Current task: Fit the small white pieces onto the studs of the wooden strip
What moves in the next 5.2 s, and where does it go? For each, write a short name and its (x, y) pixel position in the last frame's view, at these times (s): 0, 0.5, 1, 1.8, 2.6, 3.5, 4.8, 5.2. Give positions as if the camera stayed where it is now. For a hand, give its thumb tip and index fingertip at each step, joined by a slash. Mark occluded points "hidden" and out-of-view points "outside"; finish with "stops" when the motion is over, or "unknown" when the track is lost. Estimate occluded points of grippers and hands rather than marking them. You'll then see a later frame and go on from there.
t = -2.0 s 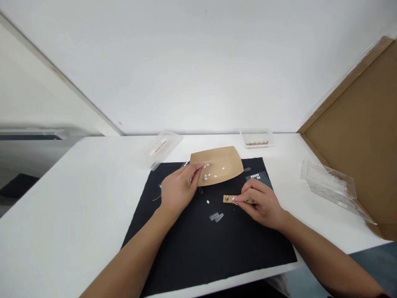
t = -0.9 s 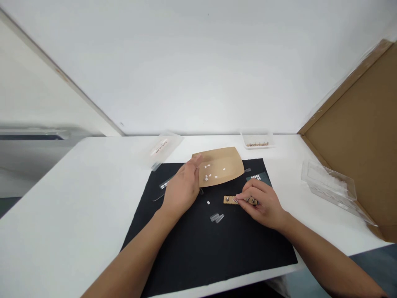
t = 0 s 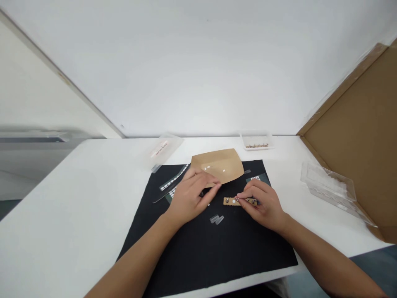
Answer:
left hand: (217, 184)/(219, 182) (236, 205)/(237, 201) (235, 208)/(238, 203) (231, 205)/(234, 202) (229, 204)/(229, 200) stops
right hand: (240, 197)/(240, 198) (239, 199)/(242, 204) (238, 201)/(243, 208) (232, 205)/(235, 203) (237, 198)/(237, 201) (235, 202)/(237, 203) (236, 203)/(236, 199) (239, 203)/(241, 202)

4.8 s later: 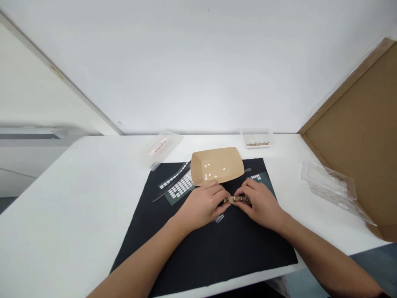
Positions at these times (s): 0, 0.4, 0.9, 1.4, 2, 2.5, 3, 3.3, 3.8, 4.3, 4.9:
small white adhesive piece: hidden hidden hidden hidden hidden (237, 200) (238, 205) (238, 209) (238, 211) (238, 214) (235, 213)
left hand: (231, 201)/(229, 200) (231, 202)/(229, 200) (231, 202)/(229, 200) (231, 202)/(231, 197) (234, 204)/(237, 202) (233, 200)/(235, 199) (233, 201)/(236, 203) (233, 206)/(235, 210) (233, 207)/(234, 213) stops
right hand: (237, 202)/(237, 197) (240, 202)/(242, 201) (240, 200)/(244, 201) (240, 194)/(241, 196) (237, 200)/(237, 202) (234, 204)/(236, 202) (236, 208)/(239, 206) (235, 213)/(238, 213) (236, 214)/(239, 215) (235, 218)/(236, 215) (237, 214)/(236, 212)

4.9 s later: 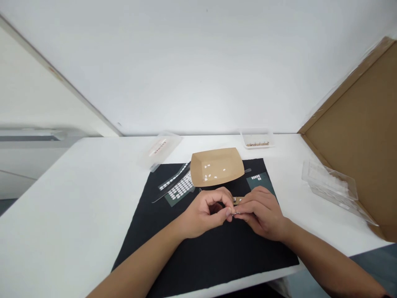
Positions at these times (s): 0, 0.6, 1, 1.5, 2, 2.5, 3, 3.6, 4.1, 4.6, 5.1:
small white adhesive piece: (235, 214) (238, 209) (238, 204) (236, 207) (237, 206) (238, 207) (236, 207) (235, 208) (236, 211) (241, 203) (241, 195)
left hand: (234, 210)/(232, 216) (236, 215)/(237, 212) (235, 206)/(238, 206) (232, 206)/(235, 208) (232, 203)/(230, 206) (233, 211)/(232, 208) (234, 208)/(233, 210) (232, 206)/(228, 210) (225, 194)/(218, 194) (221, 188)/(225, 185) (221, 187)/(224, 192)
right hand: (237, 215)/(236, 213) (240, 207)/(239, 207) (241, 204)/(240, 205) (240, 206)/(241, 206) (242, 205)/(241, 206) (242, 205)/(242, 206) (242, 205)/(241, 205) (240, 209)/(240, 210) (243, 211)/(241, 213) (246, 203)/(247, 207) (246, 198)/(246, 198)

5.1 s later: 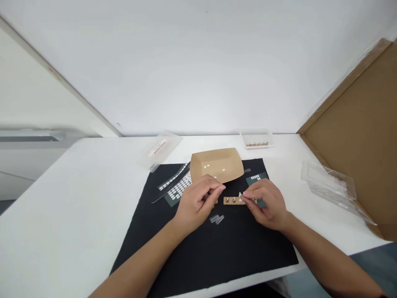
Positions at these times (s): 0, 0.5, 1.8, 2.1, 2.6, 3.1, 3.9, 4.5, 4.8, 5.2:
left hand: (220, 187)/(223, 192) (218, 184)/(223, 184) (207, 172)/(209, 172) (202, 170)/(207, 161) (232, 202)/(235, 192) (233, 201)/(236, 200) (234, 201)/(238, 200) (235, 203)/(239, 203) (236, 205)/(241, 204) (235, 205)/(237, 198)
right hand: (245, 198)/(245, 198) (245, 198)/(244, 198) (244, 199)/(244, 199) (243, 198)/(243, 198) (242, 196)/(241, 195) (239, 200)/(236, 197) (235, 202)/(236, 200) (234, 204)/(235, 203) (237, 203)/(238, 202) (240, 198)/(240, 198)

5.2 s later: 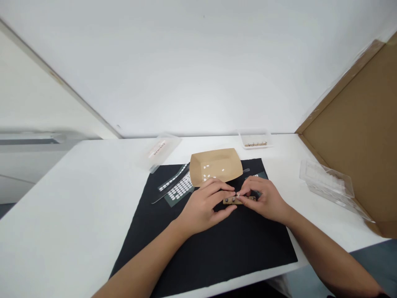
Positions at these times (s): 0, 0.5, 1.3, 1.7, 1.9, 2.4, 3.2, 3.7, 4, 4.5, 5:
left hand: (234, 204)/(236, 197) (232, 205)/(234, 198) (231, 203)/(232, 200) (228, 208)/(225, 202) (221, 218)/(215, 212) (204, 192)/(207, 197) (212, 201)/(212, 206) (222, 205)/(220, 205) (223, 206)/(221, 206) (224, 206)/(222, 205) (224, 204)/(223, 203)
right hand: (239, 197)/(239, 198) (242, 198)/(241, 200) (241, 200)/(242, 201) (242, 201)/(240, 200) (243, 202)/(241, 199) (243, 205)/(241, 201) (242, 210)/(237, 199) (245, 204)/(246, 203) (246, 202)/(248, 203) (247, 202)/(248, 203) (246, 200)/(245, 200)

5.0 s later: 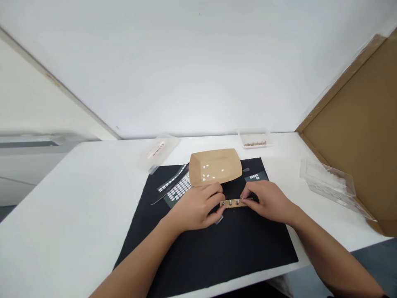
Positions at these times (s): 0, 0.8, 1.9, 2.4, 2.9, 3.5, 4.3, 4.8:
small metal stud: hidden hidden (237, 205) (235, 204) (236, 203) (235, 209) (235, 216) (235, 210)
left hand: (223, 205)/(223, 203) (231, 211)/(241, 207) (233, 202)/(235, 202) (233, 201)/(236, 204) (234, 202)/(235, 206) (235, 207)/(234, 210) (236, 211)/(235, 218) (236, 207)/(234, 212)
right hand: (246, 200)/(245, 200) (237, 206)/(234, 197) (234, 210)/(240, 209) (235, 207)/(239, 209) (237, 207)/(238, 209) (234, 211)/(240, 211) (236, 215)/(244, 219) (239, 210)/(241, 215)

